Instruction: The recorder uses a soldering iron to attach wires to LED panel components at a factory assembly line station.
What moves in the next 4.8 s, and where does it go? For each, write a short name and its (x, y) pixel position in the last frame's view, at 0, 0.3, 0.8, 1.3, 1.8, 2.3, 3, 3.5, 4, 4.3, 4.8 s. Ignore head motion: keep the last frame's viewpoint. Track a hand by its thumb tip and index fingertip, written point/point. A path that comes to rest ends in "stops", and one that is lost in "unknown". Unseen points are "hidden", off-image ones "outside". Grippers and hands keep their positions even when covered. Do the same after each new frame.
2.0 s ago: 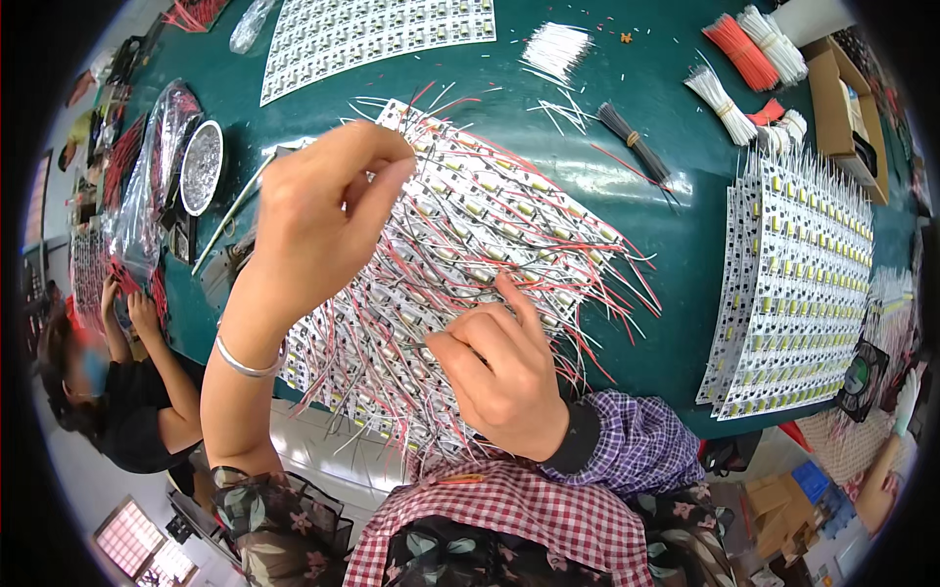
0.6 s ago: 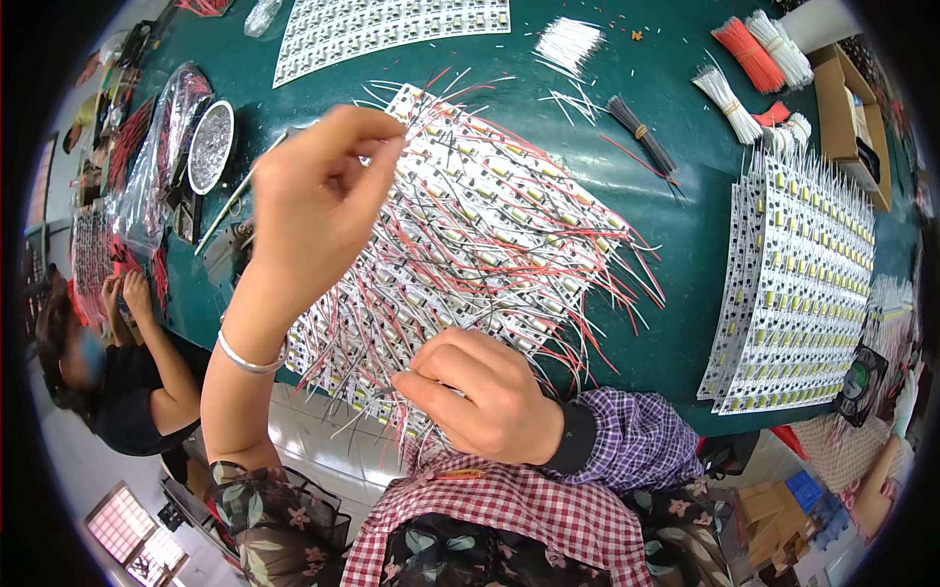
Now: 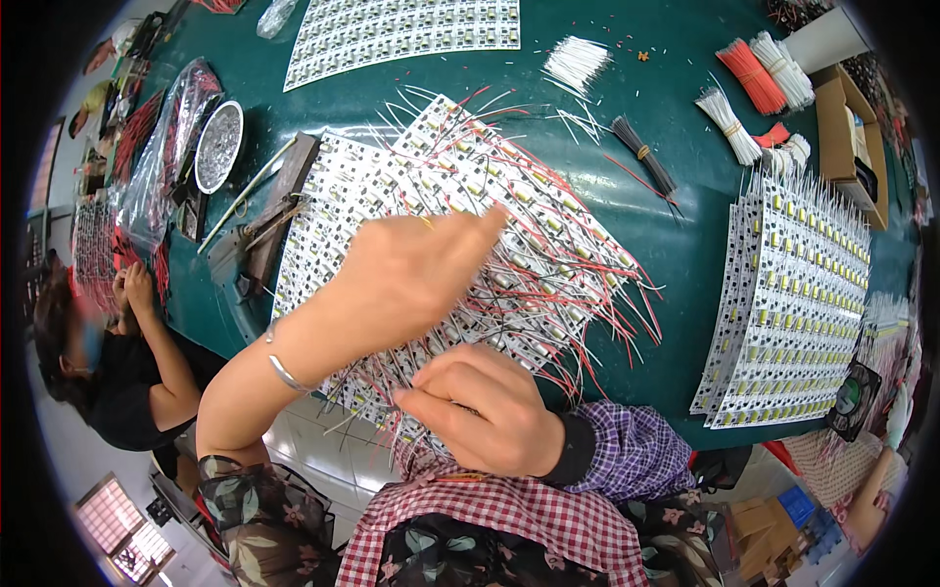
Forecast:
short black wire: hidden hidden hidden hidden hidden hidden hidden hidden (539, 390) (540, 389) (586, 375)
left hand: (458, 257)/(493, 204) (405, 190)/(409, 180) (494, 246)/(475, 248) (489, 231)/(531, 180) (486, 166)/(522, 126) (481, 220)/(539, 182) (574, 276)/(595, 265) (573, 256)/(607, 234) (479, 385)/(501, 353) (519, 375)/(555, 338) (507, 379)/(538, 352)
right hand: (426, 410)/(405, 392) (428, 426)/(412, 397) (427, 414)/(407, 399) (426, 415)/(408, 396) (429, 432)/(411, 401) (421, 452)/(410, 420) (404, 477)/(401, 454) (447, 478)/(436, 453) (555, 394)/(557, 390) (559, 392)/(562, 389) (598, 381)/(603, 378)

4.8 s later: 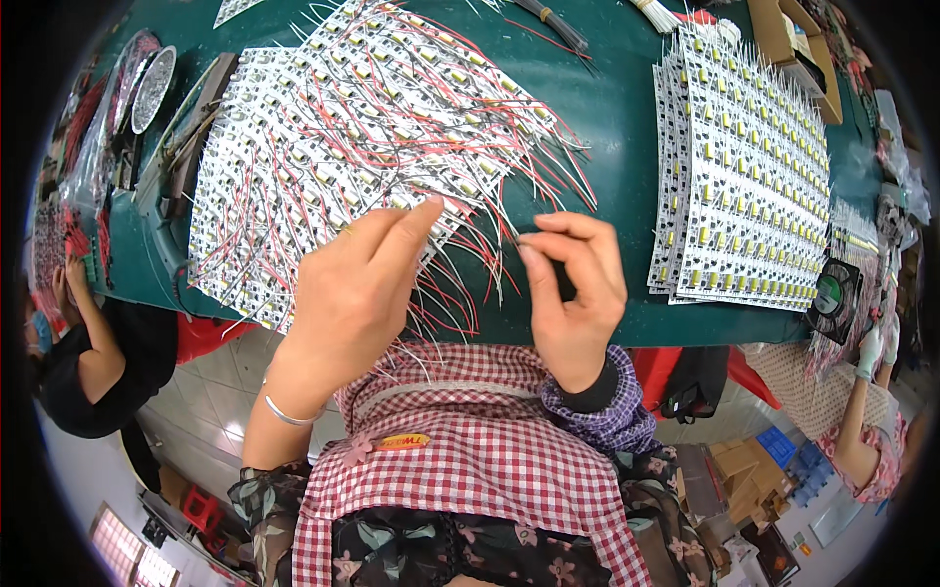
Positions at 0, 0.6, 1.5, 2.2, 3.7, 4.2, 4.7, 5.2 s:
dark green soldering gun: (151, 194) (151, 194) (151, 194) (151, 194) (160, 190) (116, 317) (223, 422) (326, 435)
short black wire: (511, 241) (526, 209) (474, 233) (453, 248) (379, 353) (378, 353) (378, 353) (378, 344)
left hand: (415, 245)/(442, 200) (425, 291)/(469, 244) (395, 344)/(412, 317) (167, 308)/(156, 296) (177, 188)/(178, 200) (155, 307)/(147, 287) (272, 449)/(252, 391) (350, 459)/(337, 442)
right hand: (528, 249)/(532, 241) (532, 221)/(533, 208) (492, 248)/(490, 234) (475, 262)/(464, 251) (407, 379)/(390, 365) (395, 377)/(379, 372) (402, 359)/(382, 357) (404, 354)/(382, 345)

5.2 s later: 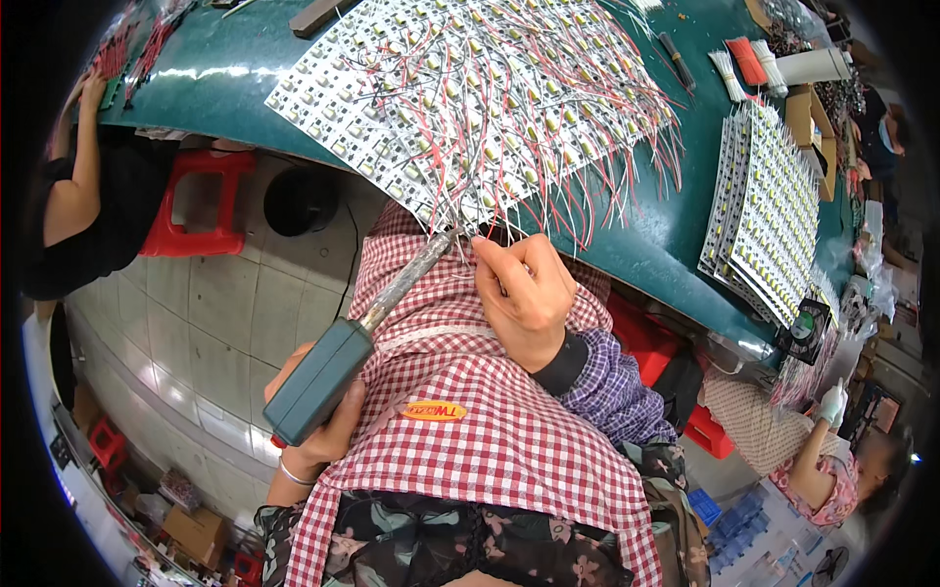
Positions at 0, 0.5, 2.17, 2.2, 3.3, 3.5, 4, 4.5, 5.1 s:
dark green soldering gun: (347, 345) (374, 326) (379, 325) (379, 323) (374, 326) (391, 312) (372, 324) (374, 324) (363, 326)
short black wire: (468, 241) (471, 239) (485, 227) (486, 227) (484, 227) (484, 226) (485, 227) (485, 228) hidden
left hand: (353, 391)/(344, 365) (370, 373)/(361, 353) (370, 374)/(364, 350) (371, 373)/(365, 349) (367, 373)/(360, 353) (376, 365)/(370, 343) (364, 372)/(357, 350) stops
right hand: (486, 264)/(483, 238) (484, 262)/(482, 238) (499, 248)/(500, 230) stops

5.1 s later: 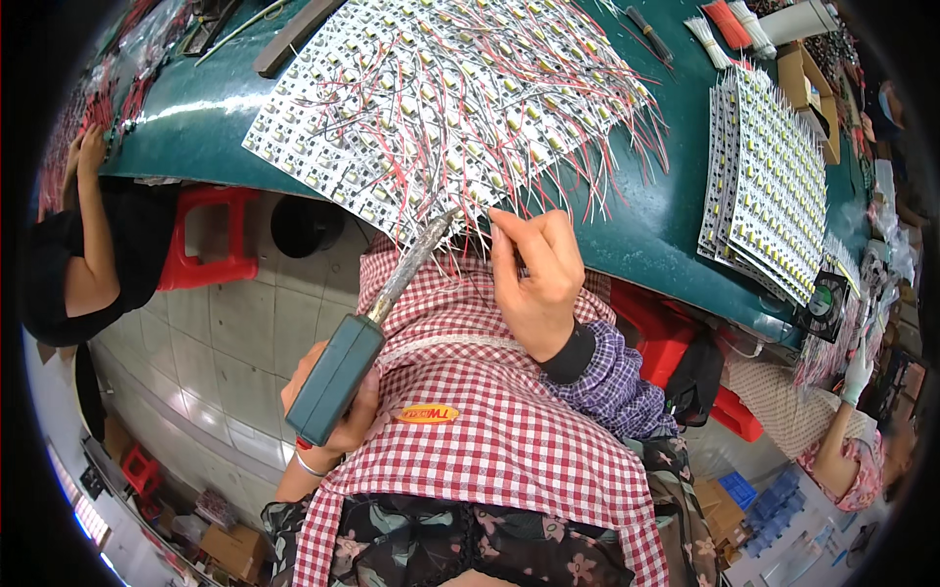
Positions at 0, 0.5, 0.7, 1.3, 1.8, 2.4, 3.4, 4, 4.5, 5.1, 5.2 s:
dark green soldering gun: (357, 339) (367, 334) (374, 330) (391, 311) (386, 311) (374, 318) (401, 296) (376, 306) (360, 295) (341, 210) (333, 195)
left hand: (365, 381)/(354, 358) (369, 378)/(360, 356) (373, 374)/(364, 353) (386, 367)/(378, 341) (380, 370)/(369, 347) (375, 372)/(363, 349) (389, 359)/(387, 331) (379, 366)/(372, 344) (374, 344)/(365, 321) (366, 260)/(353, 218) (363, 251)/(346, 201)
right hand: (498, 237)/(499, 215) (491, 246)/(487, 226) (499, 238)/(498, 222) (497, 238)/(494, 226) (496, 238)/(492, 225) (497, 239)/(496, 225) (511, 224)/(515, 210) (512, 225)/(514, 209) (505, 223)/(508, 212) (647, 41)/(655, 41) (649, 44)/(658, 45)

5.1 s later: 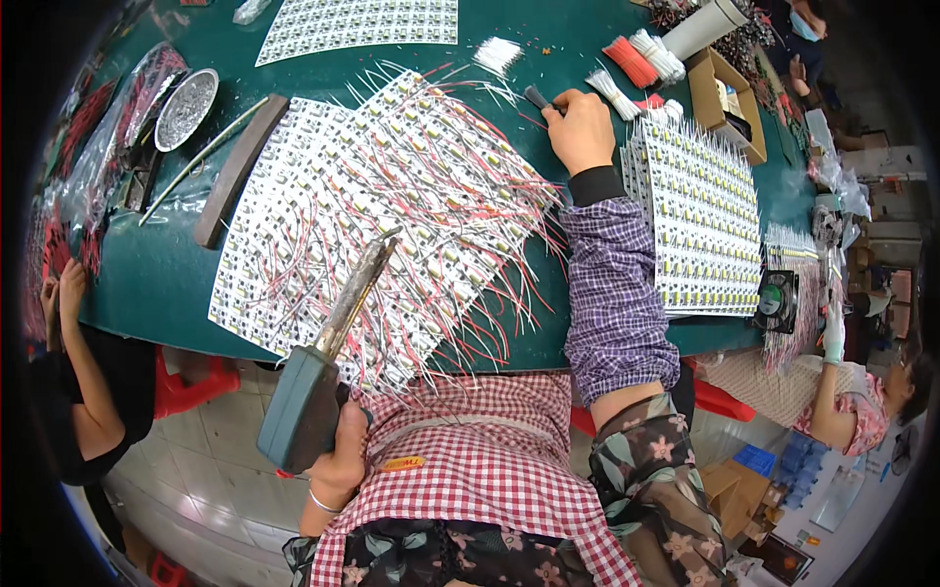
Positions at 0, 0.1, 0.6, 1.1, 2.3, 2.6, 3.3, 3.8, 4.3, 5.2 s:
dark green soldering gun: (311, 371) (302, 363) (334, 226) (404, 206) (414, 184) (411, 200) (339, 265) (307, 295) (282, 298) (265, 335)
banded bundle of black wires: (548, 107) (551, 104) (480, 218) (481, 251) (599, 105) stops
few loose black wires: hidden hidden hidden hidden (512, 230) (619, 256) (593, 249) (547, 242) (559, 251) hidden
left hand: (344, 407)/(323, 376) (340, 403)/(314, 367) (414, 314)/(370, 268) (465, 294)/(427, 252) (474, 280)/(438, 227) (469, 289)/(430, 240) (415, 343)/(356, 293) (389, 365)/(317, 317) (363, 366)/(291, 321) (355, 409)/(298, 353)
right hand: (548, 110)/(556, 105) (551, 112)/(560, 109) (480, 237)/(469, 209) (483, 270)/(484, 241) (483, 265)/(468, 254) (593, 260)/(599, 248) (604, 269)/(604, 255) (553, 261)/(556, 249) (569, 261)/(576, 260) (559, 289)/(551, 279)

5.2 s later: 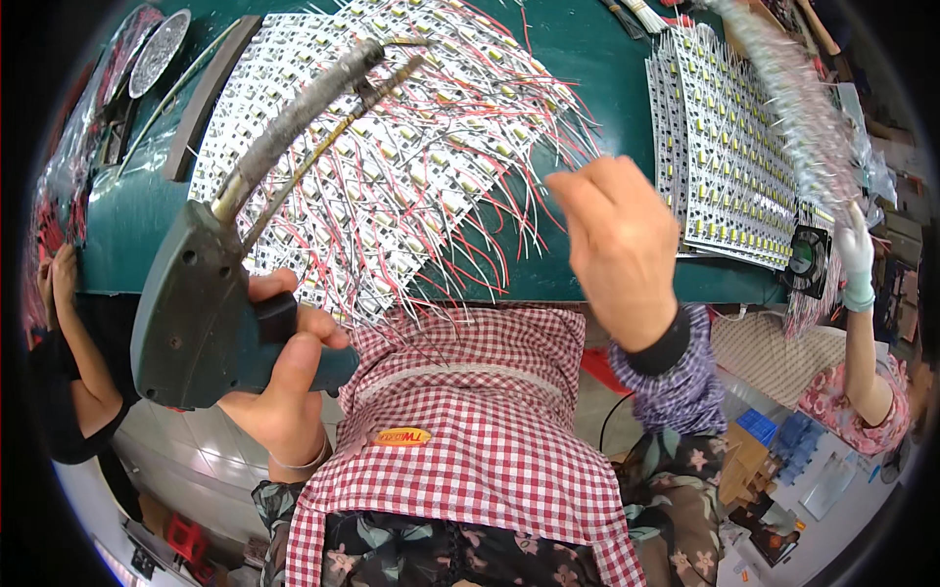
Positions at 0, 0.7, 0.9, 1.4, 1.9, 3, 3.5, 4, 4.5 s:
dark green soldering gun: (206, 249) (260, 319) (263, 331) (273, 326) (281, 322) (336, 340) (362, 336) (346, 351) (342, 354)
few loose black wires: hidden (433, 267) (431, 268) (423, 273) (432, 268) (443, 242) stops
left hand: (305, 334)/(247, 269) (328, 391)/(281, 330) (326, 397)/(285, 343) (335, 395)/(295, 340) (341, 389)/(298, 335) (357, 389)/(341, 367) (365, 391)/(352, 373) (355, 405)/(343, 388) (354, 405)/(341, 382)
right hand: (569, 199)/(559, 185) (459, 287)/(443, 266) (453, 277)/(441, 263) (443, 282)/(437, 268) (450, 274)/(445, 261) (459, 261)/(455, 243) (456, 261)/(452, 242) unknown

